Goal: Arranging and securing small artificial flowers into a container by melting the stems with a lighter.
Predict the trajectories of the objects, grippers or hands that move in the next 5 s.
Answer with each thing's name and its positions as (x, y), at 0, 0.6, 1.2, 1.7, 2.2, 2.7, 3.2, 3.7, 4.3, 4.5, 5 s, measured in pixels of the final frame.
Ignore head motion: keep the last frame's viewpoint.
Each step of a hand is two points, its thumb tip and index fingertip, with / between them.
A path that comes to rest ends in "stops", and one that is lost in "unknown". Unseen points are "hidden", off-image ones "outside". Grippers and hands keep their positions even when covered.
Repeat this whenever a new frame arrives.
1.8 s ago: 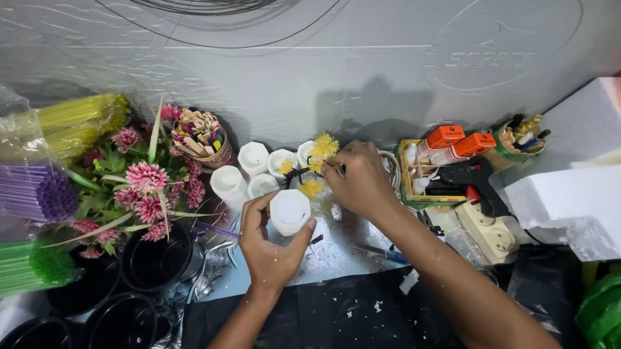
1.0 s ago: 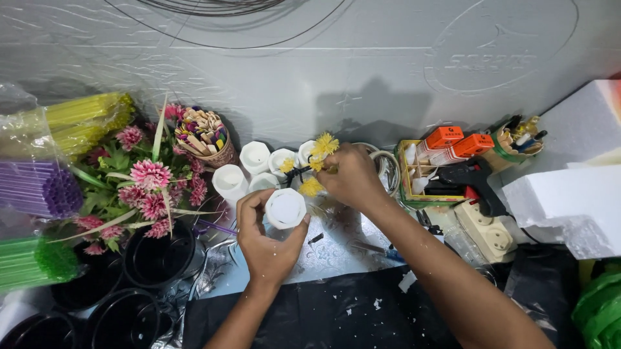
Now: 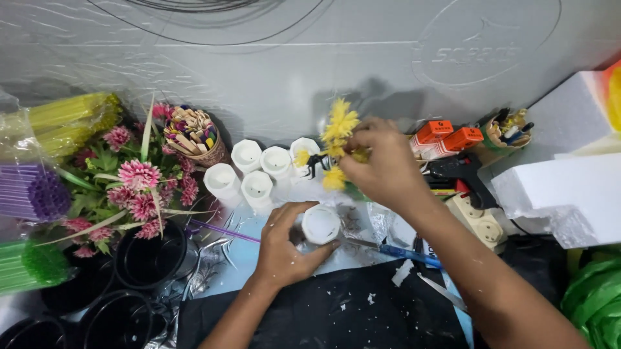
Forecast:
yellow artificial flower sprig: (333, 147) (334, 179) (330, 180) (322, 177) (332, 179) (337, 186) (331, 196) (330, 195) (329, 198) (334, 195) (364, 180)
left hand: (337, 240)/(318, 208) (338, 239)/(318, 194) (320, 222)/(314, 203) (307, 209)/(310, 210) (312, 211)/(313, 212) (314, 211)/(317, 212) (307, 214)/(311, 212) (305, 216)/(309, 216) (313, 215)/(312, 216) (313, 214)/(312, 214) (331, 235)/(326, 200)
right hand: (344, 157)/(345, 155) (348, 188)/(357, 190) (348, 185)/(364, 194) (338, 177)/(342, 167) (353, 218)/(352, 190) (345, 223)/(338, 216) (329, 217)/(330, 206) (330, 216)/(329, 206) (337, 219)/(331, 206) (343, 225)/(335, 211) (342, 218)/(335, 196)

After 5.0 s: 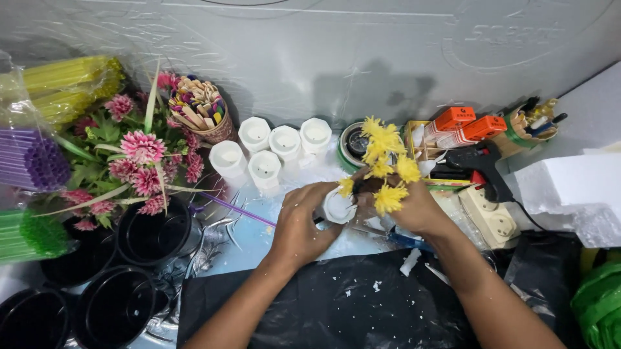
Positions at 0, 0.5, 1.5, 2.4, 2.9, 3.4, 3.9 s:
yellow artificial flower sprig: (380, 167) (373, 179) (374, 168) (366, 173) (363, 176) stops

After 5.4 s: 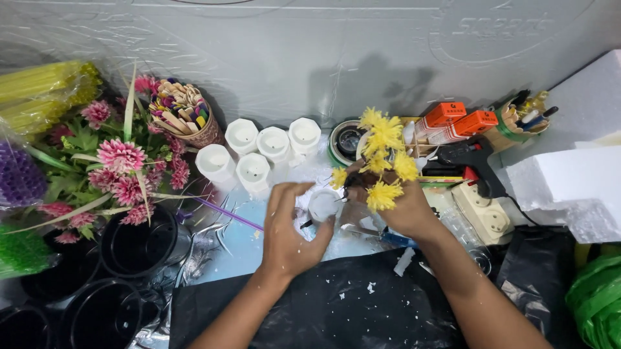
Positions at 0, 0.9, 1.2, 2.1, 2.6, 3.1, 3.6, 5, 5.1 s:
yellow artificial flower sprig: (377, 162) (365, 170) (368, 170) (363, 177) (360, 175) (341, 189) (337, 182) (364, 168) (365, 168)
left hand: (330, 217)/(313, 183) (324, 213)/(328, 212) (321, 212)/(327, 212) (320, 217)/(325, 222) (320, 230)/(302, 172) (330, 226)/(319, 193) (333, 228)/(320, 200) (342, 224)/(337, 229) (342, 224)/(337, 229)
right hand: (351, 190)/(353, 168) (332, 206)/(335, 184) (332, 203)/(334, 175) (330, 209)/(333, 189) (340, 210)/(342, 182) (331, 215)/(334, 188) (333, 210)/(334, 199) (362, 199)/(347, 190) (365, 188)/(348, 190)

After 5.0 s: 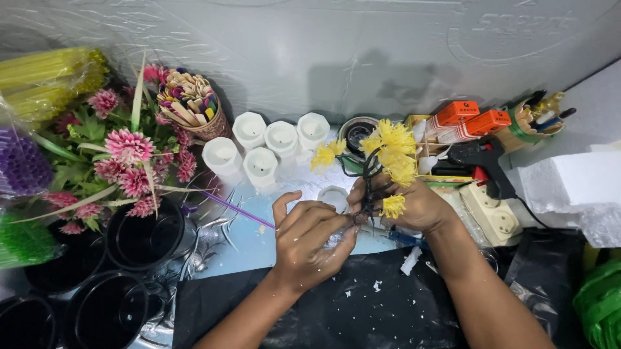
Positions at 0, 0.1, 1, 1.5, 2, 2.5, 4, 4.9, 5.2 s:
small white octagonal pot: (333, 201) (333, 201) (333, 201) (333, 209) (331, 208) (331, 213) (334, 210) (335, 223) (334, 224)
yellow artificial flower sprig: (376, 166) (376, 166) (378, 159) (362, 166) (362, 171) (359, 171) (365, 181) (344, 185) (344, 187)
left hand: (354, 222)/(349, 227) (354, 222)/(349, 227) (340, 215)/(340, 209) (345, 227)/(326, 189) (347, 221)/(332, 181) (349, 223)/(336, 184) (348, 226)/(335, 182) (316, 207)/(315, 210) (319, 209)/(316, 214)
right hand: (371, 197)/(356, 188) (374, 186)/(357, 188) (366, 204)/(356, 174) (349, 196)/(342, 168) (355, 208)/(346, 177) (350, 203)/(344, 180) (353, 205)/(347, 182) (348, 197)/(345, 192) (341, 200)/(343, 197)

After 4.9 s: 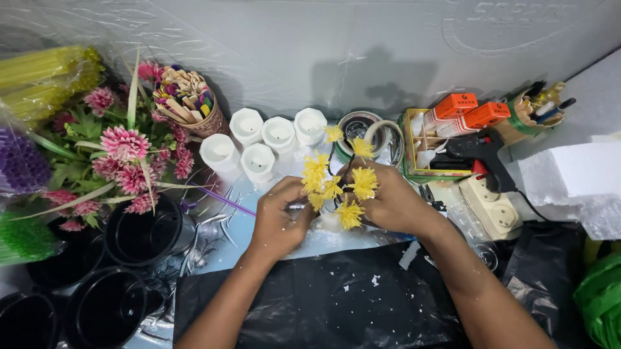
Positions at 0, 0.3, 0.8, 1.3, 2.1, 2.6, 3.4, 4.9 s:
small white octagonal pot: (330, 217) (329, 219) (327, 218) (329, 215) (331, 219) (329, 216) (326, 219) (356, 211)
yellow artificial flower sprig: (339, 179) (339, 182) (337, 179) (331, 181) (328, 184) (329, 186) (330, 188) (326, 160)
left hand: (311, 202)/(310, 205) (314, 204)/(312, 209) (311, 204)/(317, 201) (308, 203)/(310, 202) (323, 209)/(311, 228) (323, 208)/(311, 224) (316, 205)/(320, 205) (352, 223)/(339, 206)
right hand: (343, 192)/(340, 187) (336, 194)/(337, 191) (334, 196)/(336, 192) (350, 195)/(339, 187) (352, 196)/(337, 182) (355, 201)/(334, 183) (351, 202)/(332, 183) (343, 233)/(351, 184)

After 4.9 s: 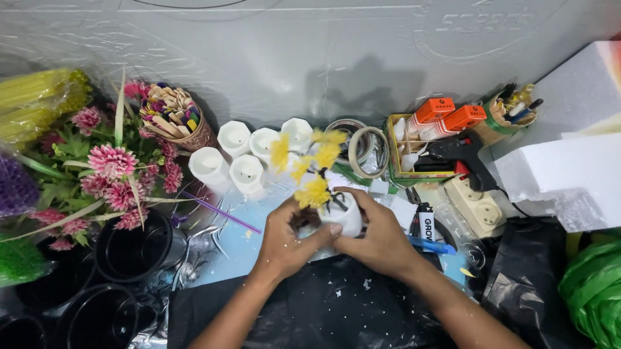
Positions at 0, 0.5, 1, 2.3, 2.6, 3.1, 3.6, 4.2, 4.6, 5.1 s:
small white octagonal pot: (343, 215) (350, 219) (349, 223) (344, 234) (344, 235) (344, 232) (347, 231) (350, 232) (355, 219) (355, 227)
yellow artificial flower sprig: (310, 167) (321, 178) (319, 180) (325, 179) (322, 179) (325, 177) (323, 177) (329, 175) (337, 169) (337, 173)
left hand: (338, 227)/(326, 212) (330, 211)/(323, 217) (329, 214)/(325, 222) (328, 224)/(323, 220) (328, 226)/(322, 219) (328, 221)/(327, 220) (330, 222)/(332, 213) (332, 222)/(331, 225) (338, 229)/(339, 215) (326, 228)/(328, 195)
right hand: (331, 238)/(337, 189) (334, 229)/(358, 191) (332, 233)/(351, 195) (323, 242)/(345, 202) (323, 241)/(343, 203) (324, 241)/(344, 200) (327, 239)/(345, 201) (329, 242)/(347, 201) (334, 233)/(355, 184) (343, 243)/(348, 190)

